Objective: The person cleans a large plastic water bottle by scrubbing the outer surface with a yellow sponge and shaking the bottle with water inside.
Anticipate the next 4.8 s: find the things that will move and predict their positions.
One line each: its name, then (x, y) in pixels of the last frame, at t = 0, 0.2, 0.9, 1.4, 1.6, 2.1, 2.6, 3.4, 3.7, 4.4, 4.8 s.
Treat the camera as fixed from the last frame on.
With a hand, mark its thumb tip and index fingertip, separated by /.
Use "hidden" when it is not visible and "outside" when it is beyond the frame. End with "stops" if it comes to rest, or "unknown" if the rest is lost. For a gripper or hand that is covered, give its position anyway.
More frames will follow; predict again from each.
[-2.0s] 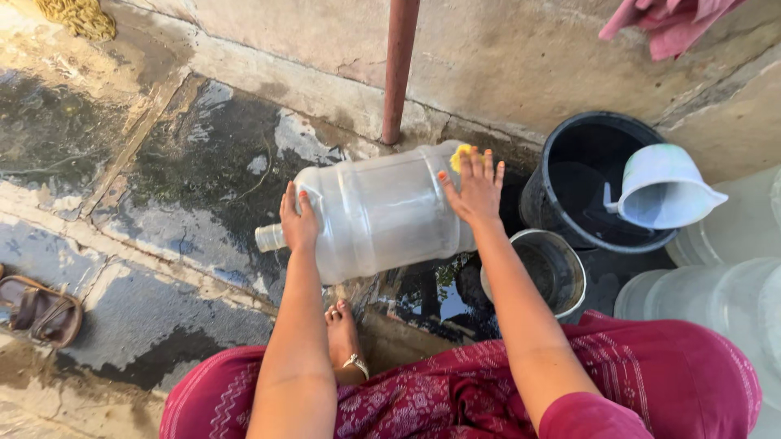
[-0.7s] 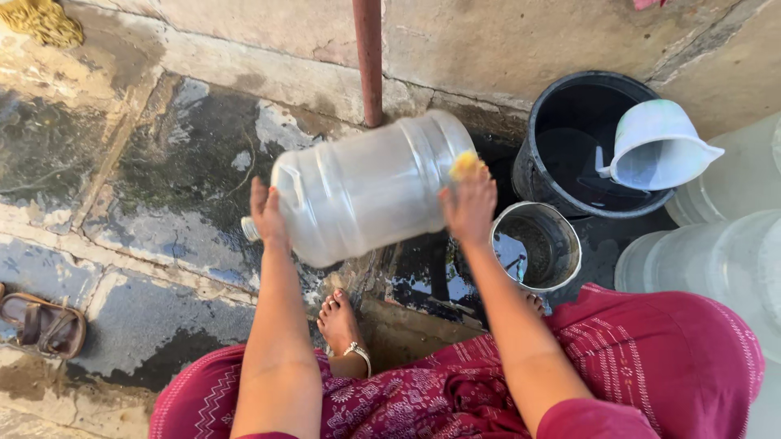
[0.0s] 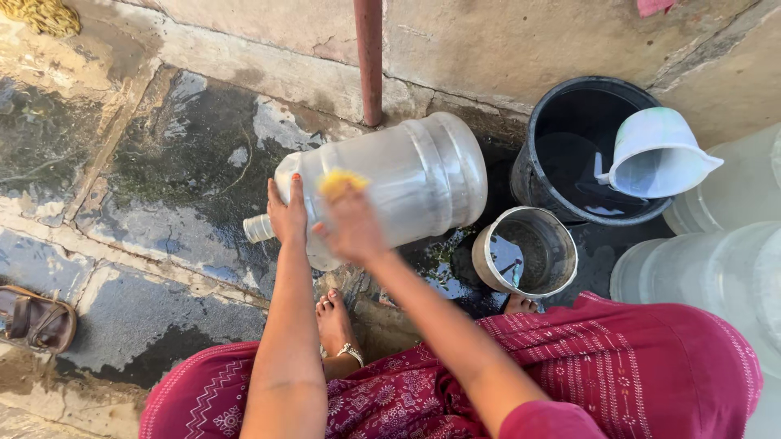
yellow sponge: (342, 184) (372, 179) (379, 196) (484, 164) (472, 151) (433, 161) (353, 213) (481, 153) (332, 193) (325, 219) (490, 180)
left hand: (298, 180)/(268, 180) (296, 178)/(267, 178) (297, 170)/(273, 169) (299, 193)/(272, 182) (298, 181)/(270, 172) (300, 172)/(275, 165) (303, 172)/(280, 166) (299, 185)/(267, 199) (298, 187)/(266, 190) (297, 186)/(270, 183) (274, 200)/(269, 197)
right hand: (327, 222)/(335, 188) (348, 212)/(369, 176) (368, 238)/(371, 203) (458, 157)/(483, 161) (420, 161)/(463, 141) (398, 194)/(423, 157) (340, 273)/(340, 225) (437, 160)/(483, 141) (313, 236)/(315, 196) (319, 278)/(314, 231) (477, 188)/(495, 178)

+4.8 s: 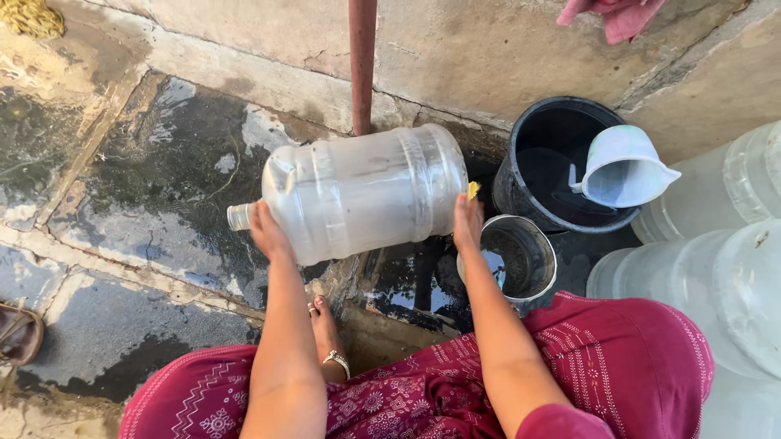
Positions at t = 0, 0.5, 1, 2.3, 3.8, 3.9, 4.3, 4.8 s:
yellow sponge: (472, 190) (439, 157) (405, 172) (463, 164) (442, 187) (464, 180) (461, 165) (332, 223)
left hand: (262, 201)/(256, 199) (289, 189)/(252, 186) (293, 189)/(256, 185) (291, 193)/(254, 188) (263, 183)/(249, 177) (259, 201)/(247, 198) (284, 199)/(250, 194) (288, 191)/(254, 184)
right hand: (461, 197)/(477, 189) (405, 180)/(424, 167) (379, 209)/(406, 182) (453, 166)/(471, 159) (415, 212)/(446, 184) (446, 189)/(460, 181) (436, 169)/(466, 168) (330, 273)/(328, 231)

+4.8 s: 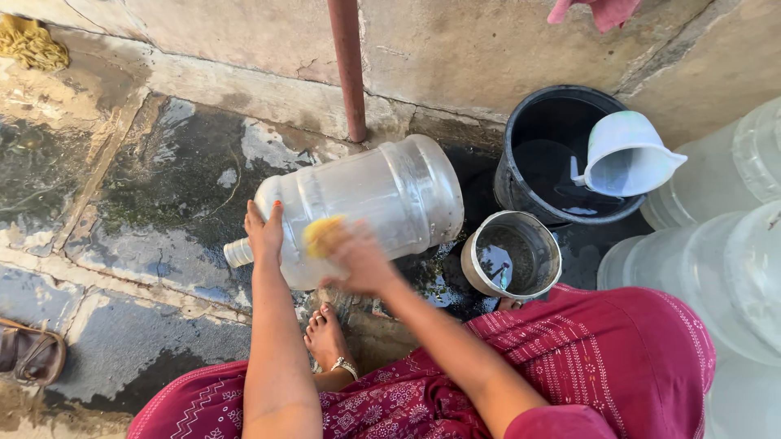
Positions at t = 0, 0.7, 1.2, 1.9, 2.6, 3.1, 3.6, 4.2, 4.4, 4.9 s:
yellow sponge: (323, 234) (332, 246) (459, 179) (322, 228) (344, 229) (455, 174) (300, 226) (324, 208) (309, 173) (338, 193)
left hand: (280, 205)/(248, 201) (283, 200)/(256, 191) (264, 222)/(243, 227) (280, 206)/(249, 217) (279, 205)/(249, 210) (264, 223)/(248, 222) (274, 217)/(252, 216) (267, 221)/(259, 213) (265, 225)/(257, 218) (260, 226)/(256, 219)
right hand: (324, 284)/(320, 243) (332, 300)/(325, 258) (453, 172)/(455, 174) (315, 276)/(324, 227) (340, 272)/(348, 227) (464, 170)/(451, 172) (288, 275)/(295, 227) (315, 238)/(321, 203) (296, 182)/(310, 171) (331, 226)/(346, 188)

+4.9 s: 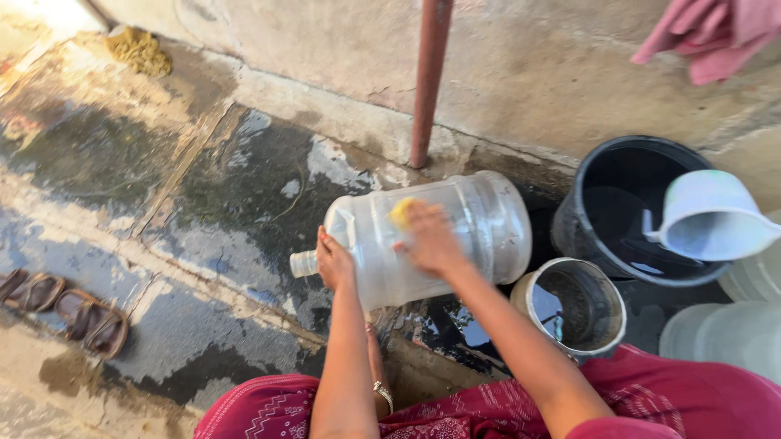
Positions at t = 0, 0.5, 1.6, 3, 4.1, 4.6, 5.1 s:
large clear plastic water bottle: (423, 239) (423, 240) (391, 162) (426, 273) (378, 280) (398, 231) (404, 261)
yellow sponge: (405, 212) (383, 274) hidden hidden hidden (496, 334) (496, 334)
left hand: (326, 237)/(321, 229) (325, 235)/(291, 259) (194, 160)/(156, 88) (174, 342)/(128, 277) (166, 354)/(145, 274) (167, 273)/(166, 188) (333, 193)/(319, 162)
right hand: (396, 245)/(413, 207) (375, 321)/(374, 275) (582, 199)/(537, 180) (677, 249)/(630, 193) (743, 281)/(686, 216) (729, 236)/(612, 203) (529, 255)/(494, 255)

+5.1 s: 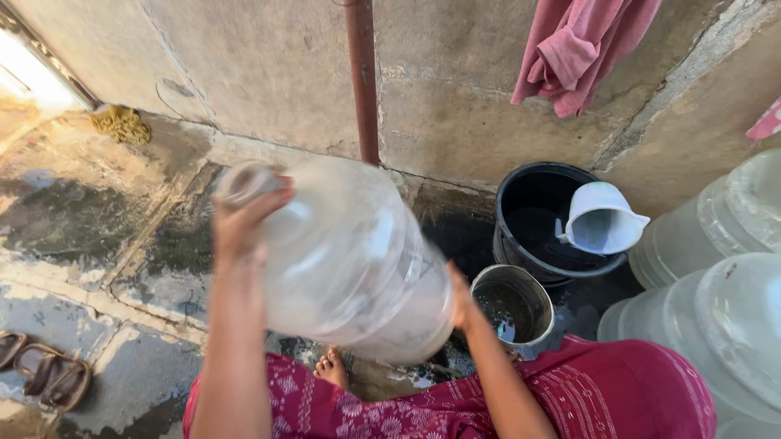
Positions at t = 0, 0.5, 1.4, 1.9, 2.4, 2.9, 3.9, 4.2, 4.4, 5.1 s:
large clear plastic water bottle: (348, 259) (357, 238) (326, 207) (360, 249) (356, 246) (350, 221) (466, 165) (446, 257) (453, 170) (457, 259)
left hand: (287, 190)/(277, 172) (266, 199)/(253, 184) (54, 235)/(71, 152) (281, 180)/(262, 163) (255, 186)/(228, 174) (212, 193)/(169, 183) (264, 177)/(284, 195) (299, 212)/(298, 237) (263, 177)/(259, 168) (311, 205)/(308, 245)
right hand: (452, 259)/(430, 266) (488, 257)/(482, 250) (577, 215)/(507, 204) (484, 262)/(471, 258) (474, 255)/(470, 252) (502, 245)/(487, 234) (700, 155)/(708, 133) (576, 226)/(589, 235) (654, 220)/(665, 191) (588, 222)/(591, 235)

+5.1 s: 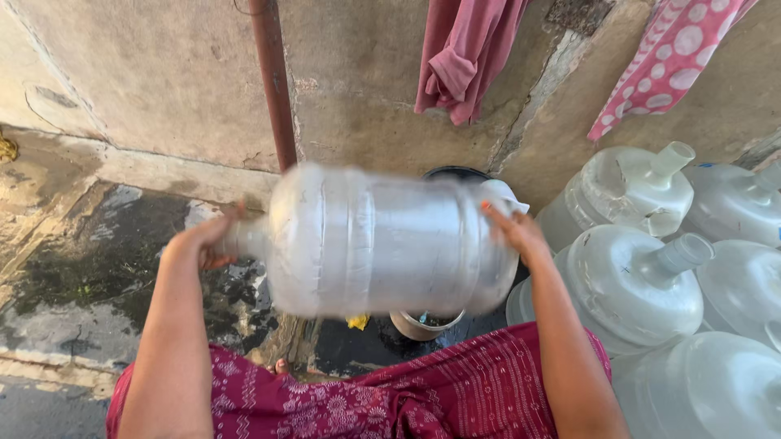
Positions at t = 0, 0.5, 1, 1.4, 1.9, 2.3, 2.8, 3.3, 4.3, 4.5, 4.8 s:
large clear plastic water bottle: (388, 244) (412, 143) (383, 230) (392, 115) (377, 183) (366, 169) (387, 148) (371, 147) (387, 152) (416, 123) (387, 160)
left hand: (243, 202)/(241, 243) (181, 155)/(179, 162) (230, 197)/(230, 238) (175, 172)/(156, 151) (188, 170)/(204, 191) (182, 169)/(175, 169) (181, 148)/(191, 163) (183, 168)/(178, 160) (208, 173)/(199, 166) (201, 161)/(199, 166) (213, 174)/(208, 179)
right hand: (491, 202)/(495, 216) (573, 191)/(549, 164) (499, 185)/(495, 201) (587, 176)/(565, 147) (536, 170)/(513, 176) (507, 183)/(510, 172) (563, 174)/(534, 152) (538, 175)/(534, 161) (539, 168)/(538, 149) (586, 179)/(579, 147) (528, 171)/(531, 168)

